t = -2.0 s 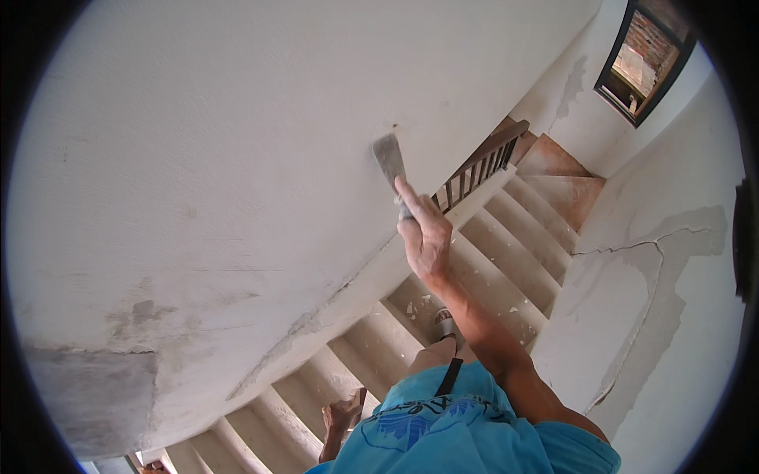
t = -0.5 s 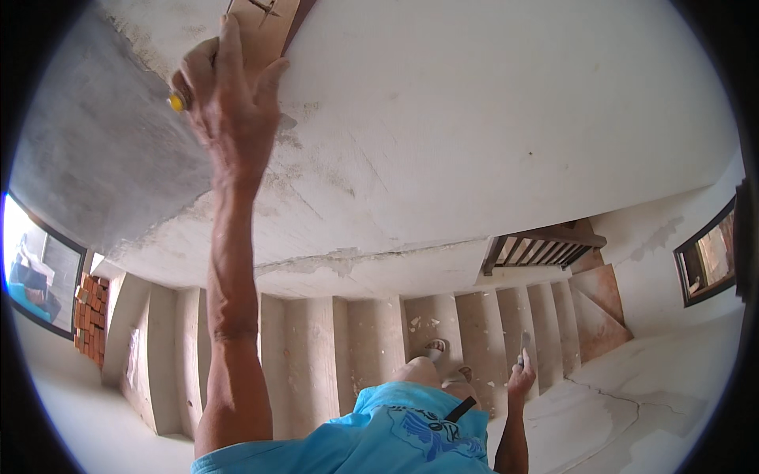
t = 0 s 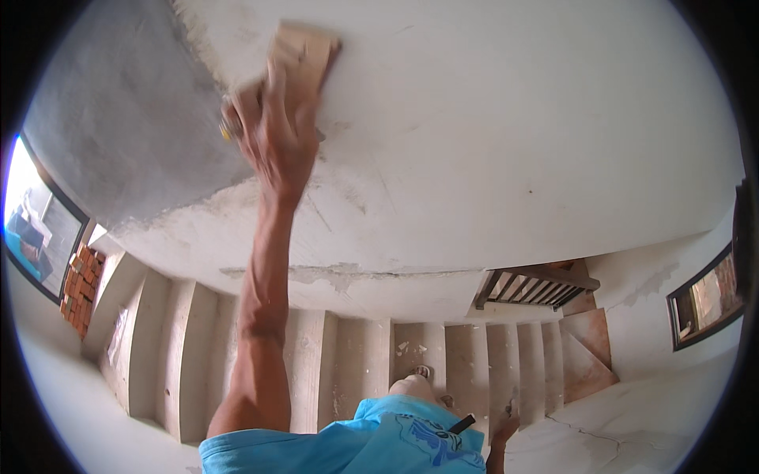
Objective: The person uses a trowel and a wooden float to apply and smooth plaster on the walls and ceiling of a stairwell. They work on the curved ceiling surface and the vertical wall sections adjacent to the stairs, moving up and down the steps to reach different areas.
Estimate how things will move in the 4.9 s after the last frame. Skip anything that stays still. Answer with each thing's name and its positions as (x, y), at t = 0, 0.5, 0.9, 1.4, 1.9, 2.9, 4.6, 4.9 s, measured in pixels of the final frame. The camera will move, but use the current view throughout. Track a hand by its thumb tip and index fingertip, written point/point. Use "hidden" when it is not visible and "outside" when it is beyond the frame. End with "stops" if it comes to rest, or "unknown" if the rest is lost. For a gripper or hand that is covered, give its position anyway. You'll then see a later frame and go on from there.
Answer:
wooden float with sandpaper: (299, 73) (271, 71) (280, 134) (272, 157) (277, 160) (286, 192) (346, 167) (280, 149)
metal putty knife with green-black handle: (512, 405) (527, 387) (512, 392) (519, 383) (520, 377) (526, 386) (512, 402) (514, 405)
left hand: (301, 96)/(284, 61) (297, 90)/(258, 66) (304, 148)/(274, 134) (291, 169)/(263, 155) (295, 180)/(270, 164) (308, 204)/(275, 196) (358, 182)/(320, 172) (322, 163)/(282, 152)
right hand: (507, 410)/(514, 401) (525, 390)/(530, 384) (511, 392)/(516, 384) (519, 384)/(524, 378) (516, 374)/(520, 368) (522, 392)/(525, 386) (509, 408)/(512, 403) (510, 409)/(513, 404)

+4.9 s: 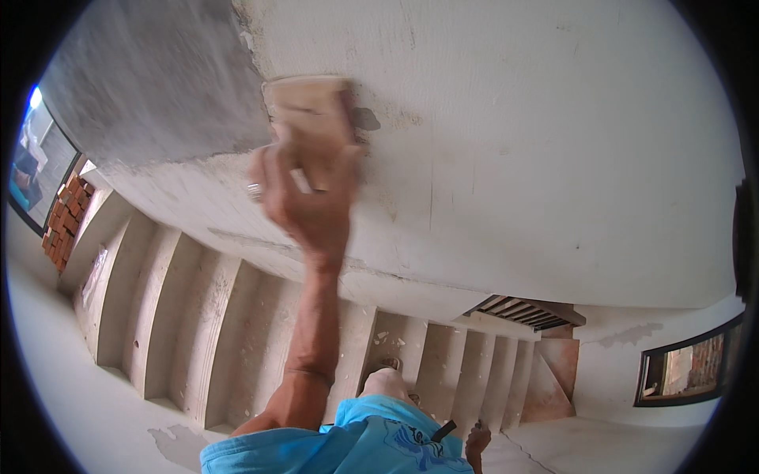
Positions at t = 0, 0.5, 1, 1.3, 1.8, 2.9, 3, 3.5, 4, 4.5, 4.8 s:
wooden float with sandpaper: (314, 124) (293, 79) (346, 68) (487, 183) (449, 179) (363, 188) (352, 209) (346, 205) (288, 211) (239, 187) (240, 188)
left hand: (365, 155)/(317, 130) (337, 105)/(278, 76) (392, 109)/(335, 59) (477, 208)/(473, 163) (442, 203)/(442, 166) (384, 213)/(342, 190) (376, 224)/(335, 206) (368, 215)/(335, 210) (308, 207)/(278, 208) (225, 173)/(217, 184) (234, 175)/(226, 182)

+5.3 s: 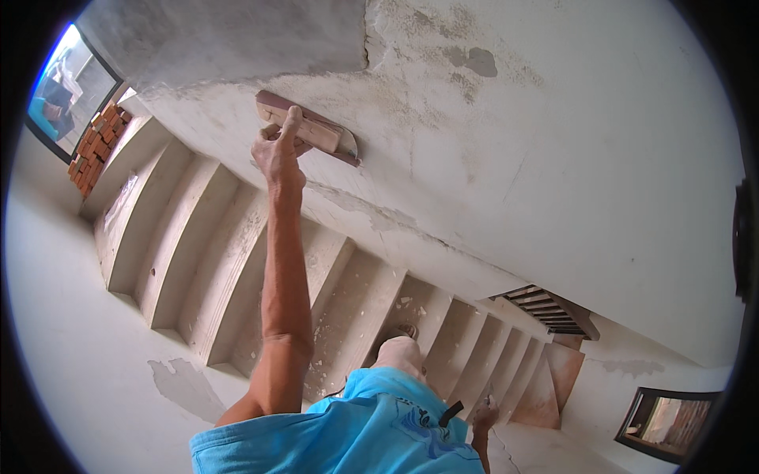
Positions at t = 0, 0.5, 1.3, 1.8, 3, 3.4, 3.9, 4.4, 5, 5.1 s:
wooden float with sandpaper: (308, 128) (310, 132) (344, 138) (448, 169) (371, 201) (409, 213) (367, 202) (348, 197) (413, 227) (451, 250)
metal putty knife with green-black handle: (489, 401) (479, 404) (473, 408) (477, 407) (466, 423) (466, 421) (471, 413) (478, 405) (477, 401) (481, 396)
left hand: (297, 109)/(288, 121) (310, 115)/(292, 123) (371, 147)/(336, 136) (457, 187)/(426, 151) (380, 200)/(353, 192) (415, 211)/(387, 204) (368, 196)/(353, 194) (338, 186)/(328, 190) (415, 222)/(400, 222) (453, 245)/(437, 241)
right hand: (485, 400)/(486, 395) (476, 405)/(479, 398) (468, 414)/(473, 405) (473, 410)/(479, 403) (462, 426)/(468, 417) (464, 422)/(470, 413) (469, 414)/(472, 404) (474, 409)/(478, 401) (474, 401)/(477, 396) (478, 400)/(481, 393)

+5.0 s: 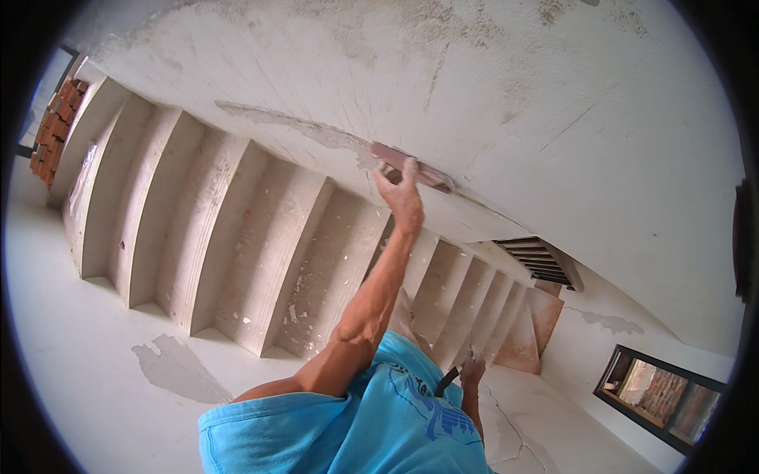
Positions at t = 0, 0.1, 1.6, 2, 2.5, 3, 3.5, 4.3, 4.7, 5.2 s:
wooden float with sandpaper: (412, 167) (454, 194) (455, 294) (455, 292) (470, 284) (484, 283) (487, 287) (551, 304) (697, 247) hidden
metal putty knife with green-black handle: (471, 352) (475, 347) (466, 300) (461, 301) (473, 256) (468, 260) (468, 264) (465, 246) (351, 228) (315, 230)
left hand: (414, 162)/(395, 160) (457, 189)/(437, 183) (463, 292)/(475, 277) (465, 289)/(474, 275) (475, 279)/(480, 265) (481, 275)/(480, 269) (481, 279)/(477, 279) (459, 254)/(485, 246) (358, 226)/(386, 192) (315, 228)/(321, 209)
right hand: (469, 353)/(471, 346) (473, 351)/(475, 343) (469, 299)/(473, 281) (469, 298)/(465, 288) (474, 306)/(489, 289) (481, 312)/(484, 302) (469, 310)/(514, 291) (539, 310)/(571, 294) (673, 236)/(712, 244) unknown

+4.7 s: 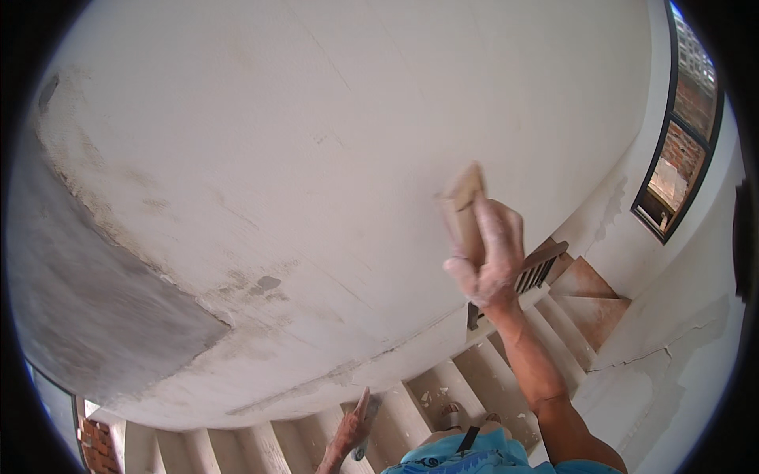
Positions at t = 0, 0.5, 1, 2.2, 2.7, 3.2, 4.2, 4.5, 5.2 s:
wooden float with sandpaper: (467, 223) (425, 105) (349, 73) (297, 279) (327, 230) (350, 239) (317, 216) (333, 313) (291, 286)
metal putty knife with green-black handle: (366, 424) (358, 442) (351, 455) (357, 461) (371, 473) (359, 473) (365, 467) (374, 455) outside
left hand: (370, 420)/(363, 389) (359, 441)/(352, 428) (352, 449)/(352, 442) (360, 449)/(362, 446) (373, 464)/(376, 465) (358, 469)/(362, 470) (366, 457)/(369, 458) (376, 448)/(378, 451) (378, 471)/outside
right hand: (446, 253)/(472, 200) (424, 138)/(429, 86) (345, 140)/(333, 83) (302, 281)/(272, 283) (340, 250)/(310, 251) (348, 254)/(317, 262) (331, 233)/(300, 244) (337, 326)/(324, 311) (311, 304)/(291, 294)

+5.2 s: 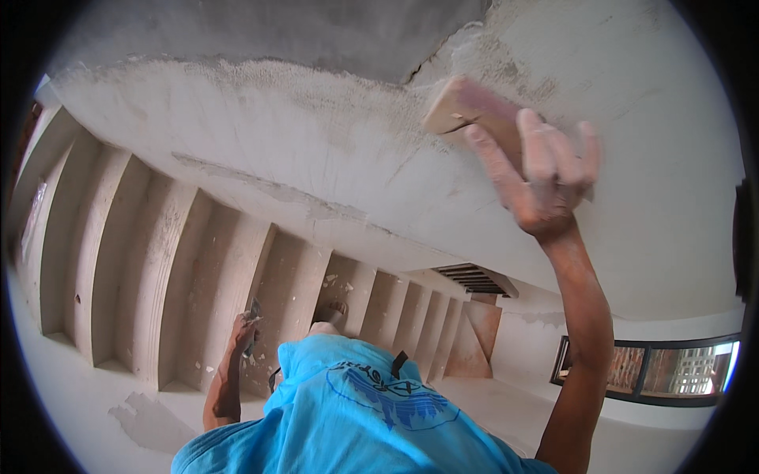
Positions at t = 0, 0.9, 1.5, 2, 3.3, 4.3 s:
wooden float with sandpaper: (489, 128) (506, 312) (572, 233) (564, 252) (508, 262) (408, 250)
metal putty knife with green-black handle: (250, 329) (197, 160) (583, 26) (545, 63) (536, 78) (538, 62)
left hand: (260, 317)/(259, 322) (185, 156)/(230, 75) (619, 29)/(586, 12) (627, 37)/outside (623, 54)/(562, 15) (621, 69)/(559, 2)
right hand: (474, 158)/(484, 134) (514, 313)/(530, 302) (556, 240)/(586, 244) (550, 250)/(579, 263) (514, 258)/(528, 272) (420, 254)/(426, 256)

